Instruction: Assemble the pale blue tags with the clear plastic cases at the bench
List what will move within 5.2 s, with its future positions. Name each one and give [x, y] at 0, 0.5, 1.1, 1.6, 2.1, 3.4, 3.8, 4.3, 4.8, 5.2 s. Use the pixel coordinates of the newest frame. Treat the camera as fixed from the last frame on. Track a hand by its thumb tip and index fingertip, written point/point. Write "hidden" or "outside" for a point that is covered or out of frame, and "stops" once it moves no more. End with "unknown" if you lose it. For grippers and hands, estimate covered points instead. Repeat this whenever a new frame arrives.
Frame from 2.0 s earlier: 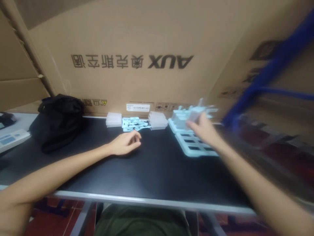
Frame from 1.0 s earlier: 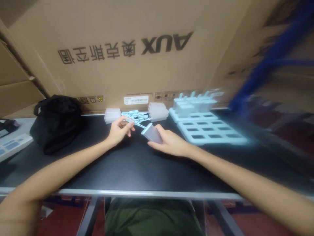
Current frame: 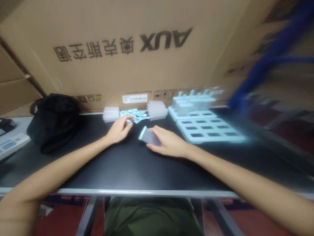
clear plastic case: [151, 138] [152, 142] [161, 136] [117, 106] [110, 108] stops
pale blue slotted lid: [142, 133] [142, 139] [136, 135] [134, 123] stops
left hand: [131, 125]/[134, 119] [141, 150]/[146, 132] [137, 143]/[139, 131] [130, 127]/[133, 127] stops
right hand: [149, 145]/[148, 135] [150, 150]/[144, 137] [162, 145]/[154, 133] [118, 110]/[117, 101] [111, 111]/[112, 106] [175, 113]/[187, 117] stops

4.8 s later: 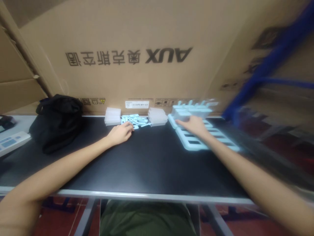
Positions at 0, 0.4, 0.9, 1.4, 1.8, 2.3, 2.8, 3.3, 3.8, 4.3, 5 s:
clear plastic case: [183, 116] [183, 116] [183, 116] [183, 116] [184, 117] [162, 121] [157, 123] [152, 115] [146, 107] [140, 109] [145, 119]
pale blue slotted lid: [184, 112] [184, 112] [184, 112] [184, 112] [185, 111] [160, 114] [152, 121] [148, 113] [142, 105] [136, 108] hidden
pale blue stick tag: hidden hidden hidden hidden [189, 106] [155, 113] [136, 116] [136, 118] hidden hidden hidden
left hand: [131, 131]/[133, 132] [130, 132]/[133, 131] [130, 131]/[132, 131] [131, 132]/[133, 132] [131, 133]/[133, 133] [160, 118]/[158, 112] [141, 113]/[141, 115] [133, 120]/[136, 118] [132, 123]/[136, 121] [132, 125]/[137, 123] [133, 125]/[138, 123]
right hand: [175, 121]/[185, 126] [175, 121]/[184, 125] [175, 120]/[184, 125] [176, 120]/[185, 126] [178, 118]/[188, 119] [158, 127]/[159, 119] [150, 129]/[154, 123] [148, 123]/[152, 117] [142, 114]/[144, 108] [138, 117]/[138, 110] [141, 130]/[144, 123]

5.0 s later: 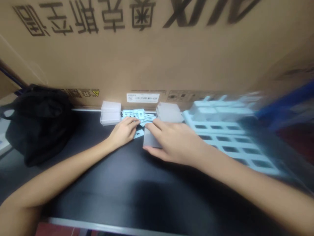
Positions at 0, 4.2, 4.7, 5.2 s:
clear plastic case: [153, 138] [165, 150] stops
left hand: [135, 127]/[142, 123] [135, 127]/[136, 127] stops

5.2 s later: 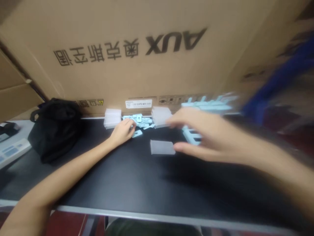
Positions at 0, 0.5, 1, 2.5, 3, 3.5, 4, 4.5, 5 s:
clear plastic case: [162, 147] [155, 137] [109, 116] [113, 113] stops
clear plastic case: [221, 110] [221, 110] [221, 110] [221, 110] [227, 110] [224, 108] [162, 143] [164, 142] [161, 145]
pale blue slotted lid: [223, 105] [223, 105] [223, 105] [223, 105] [229, 103] [226, 99] [157, 142] [158, 139] [153, 143]
pale blue stick tag: hidden hidden hidden hidden [232, 96] [228, 93] [150, 139] [144, 125] hidden
left hand: [133, 127]/[134, 128] [135, 129]/[135, 130] [138, 141]/[138, 142] [145, 144]/[144, 145] [149, 143]/[148, 144] [148, 137]/[148, 132] [152, 137]/[153, 138] [147, 132]/[148, 125] [155, 147]/[154, 139]
right hand: [170, 138]/[164, 130] [150, 142]/[149, 133] [110, 122]/[107, 113] unknown

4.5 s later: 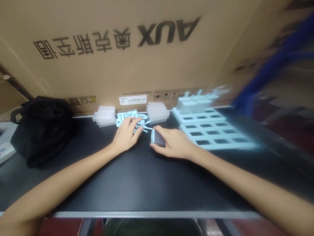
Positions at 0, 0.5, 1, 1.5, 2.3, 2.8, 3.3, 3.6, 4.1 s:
clear plastic case: [159, 138] [156, 141] [157, 142] [156, 141] [156, 141] [157, 141] [157, 141] [157, 141] [145, 130]
pale blue slotted lid: [153, 136] [149, 140] [148, 141] [147, 140] [124, 122] hidden hidden hidden hidden
left hand: [142, 129]/[143, 121] [151, 144]/[150, 135] [150, 145]/[150, 138] [148, 143]/[150, 135] [127, 124]/[129, 121] [118, 120]/[117, 112] [107, 122]/[107, 114] [107, 121]/[107, 115] [99, 114]/[98, 110]
right hand: [152, 144]/[155, 135] [152, 147]/[151, 137] [150, 148]/[150, 138] [151, 147]/[148, 133] [152, 146]/[152, 135] [152, 147]/[154, 137] [152, 147]/[154, 138] [152, 146]/[154, 138] [144, 137]/[141, 123]

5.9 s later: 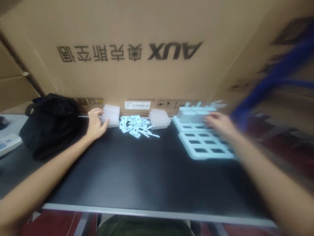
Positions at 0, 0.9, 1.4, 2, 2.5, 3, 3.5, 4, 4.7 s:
clear plastic case: [202, 117] [204, 117] [206, 113] [180, 128] [167, 140] [166, 144] [164, 146] [162, 146] [162, 141]
pale blue slotted lid: [203, 112] [206, 110] [209, 106] [175, 122] [160, 135] [159, 139] [155, 145] [153, 145] [147, 135]
pale blue stick tag: hidden [212, 105] [219, 100] [170, 120] [148, 124] [136, 117] hidden hidden hidden
left hand: [108, 120]/[104, 113] [115, 128]/[117, 125] [190, 232]/outside [169, 148]/[185, 144] [144, 122]/[149, 125] [134, 116]/[140, 110] [147, 129]/[148, 126] [158, 155]/[161, 140] [144, 144]/[148, 132]
right hand: [205, 117]/[205, 118] [196, 116]/[206, 116] [192, 115]/[205, 114] [167, 136]/[173, 130] [164, 148]/[169, 141] [164, 152]/[168, 146] [166, 153]/[163, 146] [158, 153]/[161, 145] [157, 149]/[164, 143]

